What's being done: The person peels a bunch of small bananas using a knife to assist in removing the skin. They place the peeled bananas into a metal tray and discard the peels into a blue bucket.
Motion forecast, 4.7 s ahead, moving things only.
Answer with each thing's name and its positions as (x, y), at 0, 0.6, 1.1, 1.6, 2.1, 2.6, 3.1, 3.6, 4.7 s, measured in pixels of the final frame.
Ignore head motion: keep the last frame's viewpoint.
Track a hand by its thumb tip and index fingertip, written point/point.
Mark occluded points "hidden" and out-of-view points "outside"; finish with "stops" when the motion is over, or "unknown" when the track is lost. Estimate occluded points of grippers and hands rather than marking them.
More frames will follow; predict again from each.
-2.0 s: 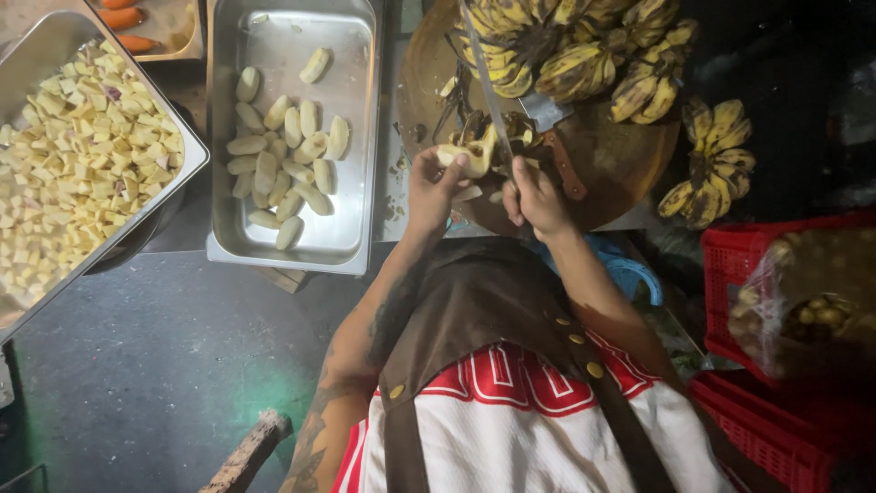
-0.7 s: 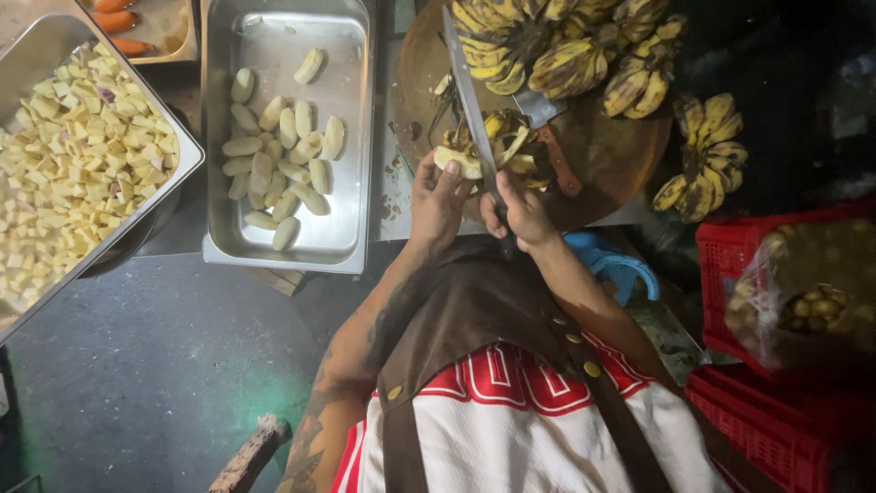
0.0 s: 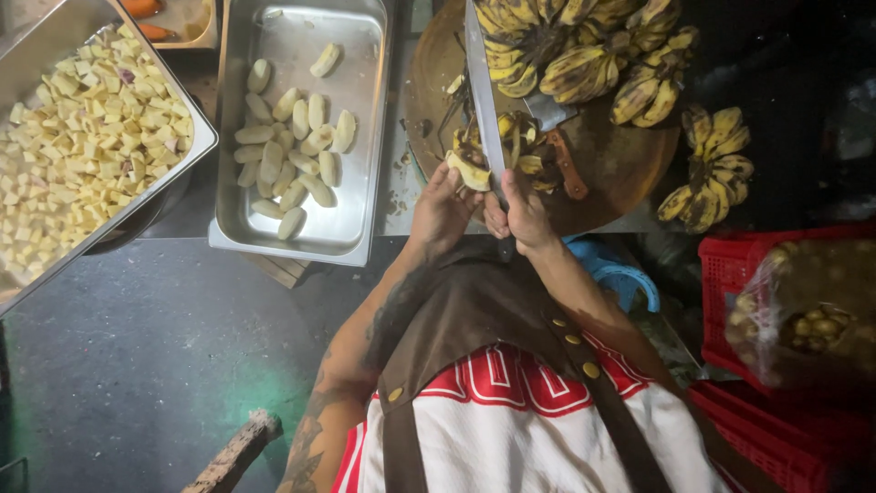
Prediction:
long kitchen knife with black handle: (486, 116) (469, 132) (470, 126) (533, 96) (518, 100) (491, 106) (493, 106) (491, 115) (481, 99)
small banana: (468, 170) (467, 176) (464, 167) (501, 151) (493, 162) (483, 153) (481, 153) (479, 168) (486, 147)
left hand: (457, 171)/(461, 160) (467, 162)/(477, 157) (476, 186)/(473, 153) (482, 174)/(483, 147) (499, 179)/(499, 144) (465, 141)/(475, 137) (481, 149)/(482, 140) (475, 158)/(479, 144) (495, 158)/(480, 123)
right hand: (512, 163)/(499, 218) (501, 178)/(477, 161) (502, 170)/(479, 186) (551, 144)/(527, 143) (543, 145)/(506, 132) (529, 133)/(513, 208) (520, 151)/(506, 207) (516, 167)/(489, 171) (511, 158)/(510, 165)

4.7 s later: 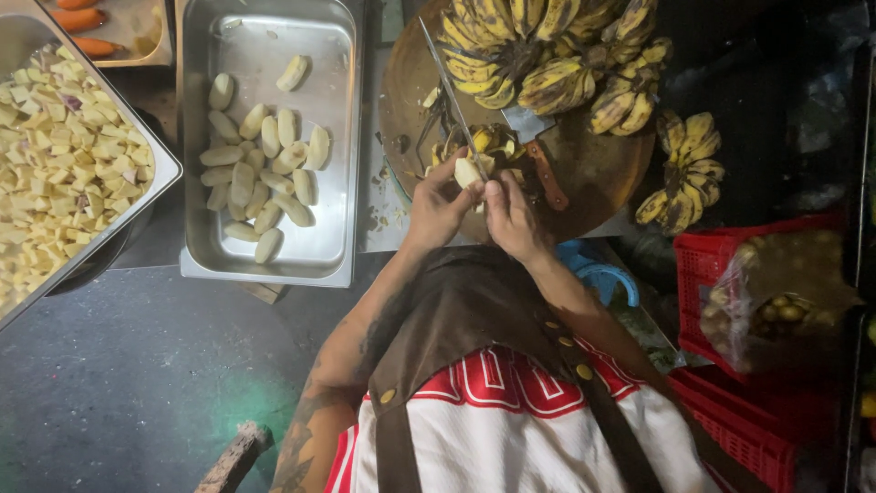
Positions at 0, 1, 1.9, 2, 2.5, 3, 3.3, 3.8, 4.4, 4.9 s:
long kitchen knife with black handle: (463, 123) (468, 142) (471, 143) (472, 153) (482, 153) (518, 121) (467, 145) (440, 137) (528, 132) (588, 178)
small banana: (469, 173) (464, 178) (467, 184) (466, 182) (467, 180) (448, 188) (407, 180) (295, 196) (340, 228) (340, 228)
pile of banana peels: (487, 145) (487, 145) (487, 145) (487, 145) (487, 145) (487, 145) (487, 145) (487, 145) (458, 168) (539, 155)
left hand: (480, 184)/(462, 147) (475, 188)/(460, 164) (476, 196)/(463, 168) (475, 197)/(463, 170) (459, 185)/(465, 170) (441, 182)/(454, 166) (404, 182)/(402, 161) (297, 196)/(277, 192) (473, 167)/(464, 166) (499, 184)/(528, 141)
right hand: (496, 184)/(494, 187) (501, 178)/(496, 237) (500, 185)/(481, 185) (504, 181)/(489, 232) (508, 177)/(483, 195) (538, 171)/(518, 157) (504, 180)/(498, 229) (480, 172)/(488, 211) (543, 190)/(538, 197) (589, 240)/(612, 211)

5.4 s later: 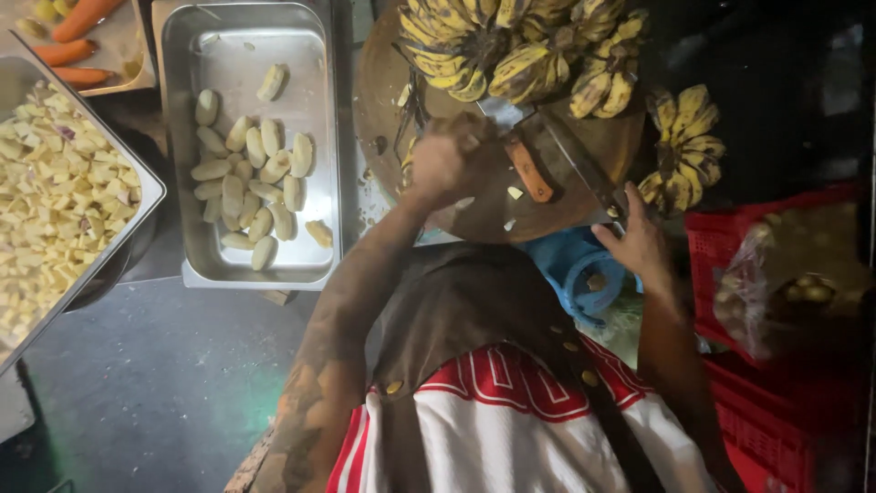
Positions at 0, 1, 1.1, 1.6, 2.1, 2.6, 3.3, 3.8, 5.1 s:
pile of banana peels: (452, 153) (464, 211) (480, 227) (498, 405) outside outside outside outside hidden
left hand: (463, 149)/(457, 156) (387, 181)/(393, 177) (418, 184)/(419, 185) (485, 302)/(465, 278) outside outside outside outside outside
right hand: (593, 227)/(629, 184) (515, 206)/(516, 194) (479, 239)/(485, 212) (538, 349)/(498, 321) outside outside outside outside outside

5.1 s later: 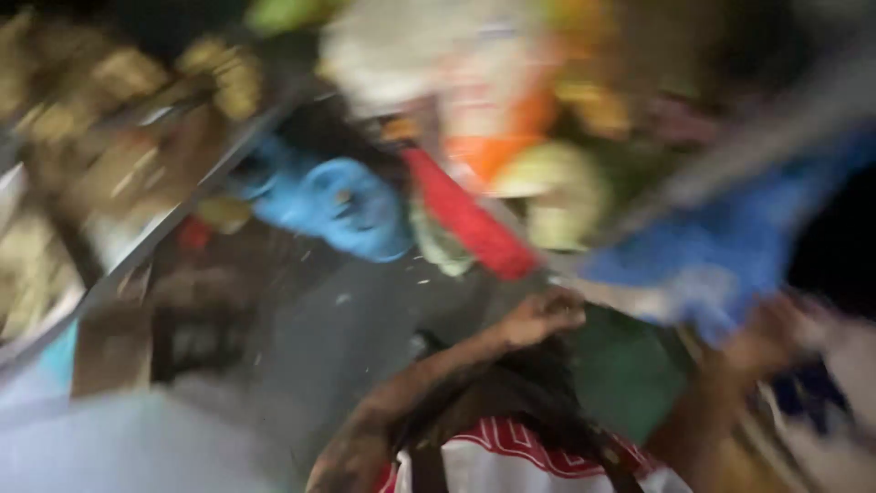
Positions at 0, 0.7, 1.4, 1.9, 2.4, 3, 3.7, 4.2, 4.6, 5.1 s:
long kitchen knife with black handle: (104, 73) (104, 73) (104, 73) (172, 79) (266, 143) (251, 22) (113, 88) (70, 86) (29, 84) (8, 117)
small bunch of bananas: (222, 75) (222, 75) (222, 75) (222, 75) (244, 36) (113, 47) (92, 172) (62, 157) (76, 157) (75, 165)
left hand: (581, 317)/(582, 306) (204, 269)/(214, 266) (117, 246)/(125, 248) (53, 86)/(46, 72) (242, 32)/(248, 26) (72, 40)/(75, 40) (90, 162)/(89, 156) (68, 137)/(57, 119) (88, 138)/(81, 120) (68, 143)/(54, 132)
right hand: (822, 316)/(802, 320) (251, 100)/(270, 116) (144, 95)/(125, 75) (200, 108)/(205, 99) (289, 166)/(295, 167) (272, 90)/(288, 92) (157, 126)/(160, 124) (96, 102)/(77, 71) (76, 108)/(86, 104) (57, 130)/(56, 117)

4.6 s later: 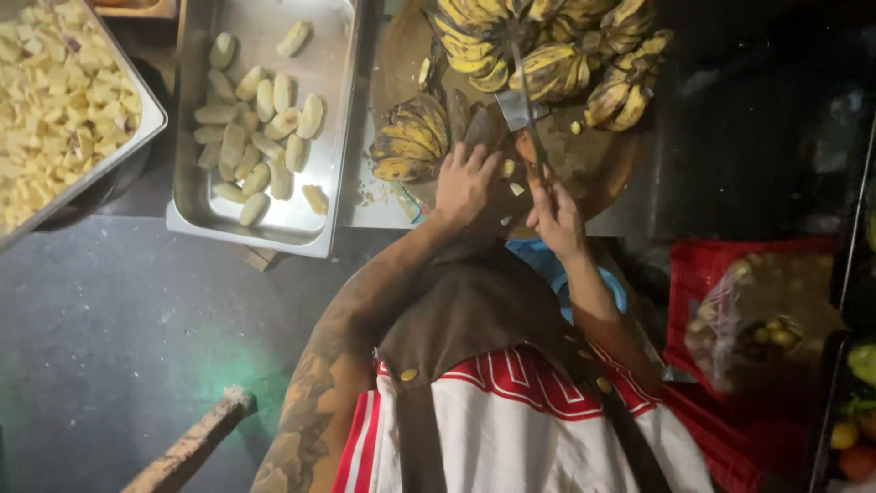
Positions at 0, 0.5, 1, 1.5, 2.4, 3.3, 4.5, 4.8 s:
long kitchen knife with black handle: (531, 130) (468, 133) (466, 118) (490, 133) (467, 122) (456, 105) (500, 132) (436, 118)
small bunch of bananas: (427, 137) (416, 140) (416, 140) (416, 140) (416, 140) (416, 140) (404, 139) (402, 137)
left hand: (485, 175)/(499, 153) (480, 189)/(483, 172) (483, 195)/(486, 171) (476, 197)/(479, 171) (484, 173)/(475, 150) (486, 181)/(476, 156) (473, 157)/(465, 119) (471, 160)/(468, 141)
right hand: (539, 189)/(536, 170) (496, 187)/(499, 158) (492, 176)/(500, 174) (505, 165)/(494, 208) (492, 183)/(499, 154) (486, 156)/(499, 147) (517, 174)/(508, 152) (484, 178)/(488, 145)

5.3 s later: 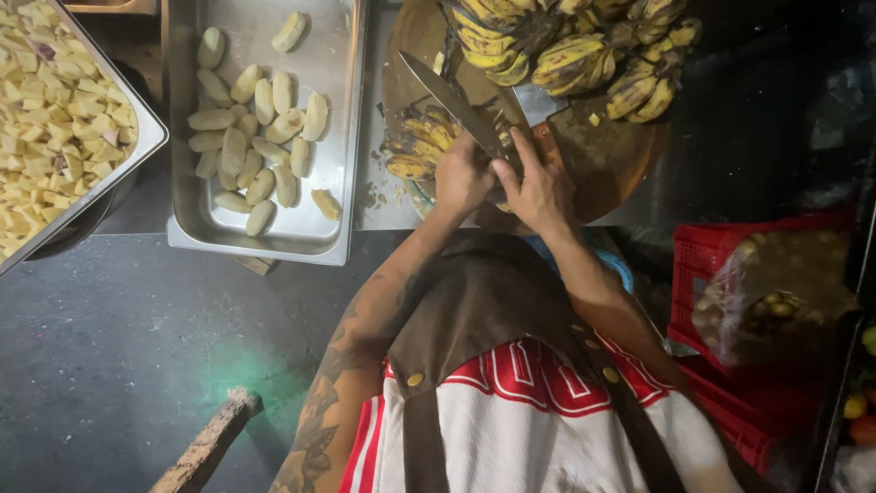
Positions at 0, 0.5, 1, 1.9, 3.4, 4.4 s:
long kitchen knife with black handle: (471, 122) (513, 105) (546, 110) (508, 107) (507, 98) (493, 116)
left hand: (501, 162)/(492, 145) (503, 168)/(491, 142) (494, 151)/(455, 95) (486, 193)/(494, 177) (479, 172)/(420, 124) (494, 184)/(485, 159)
right hand: (497, 170)/(514, 136) (531, 139)/(524, 177) (557, 169)/(540, 216) (527, 165)/(501, 211) (527, 143)/(519, 165) (514, 168)/(531, 141)

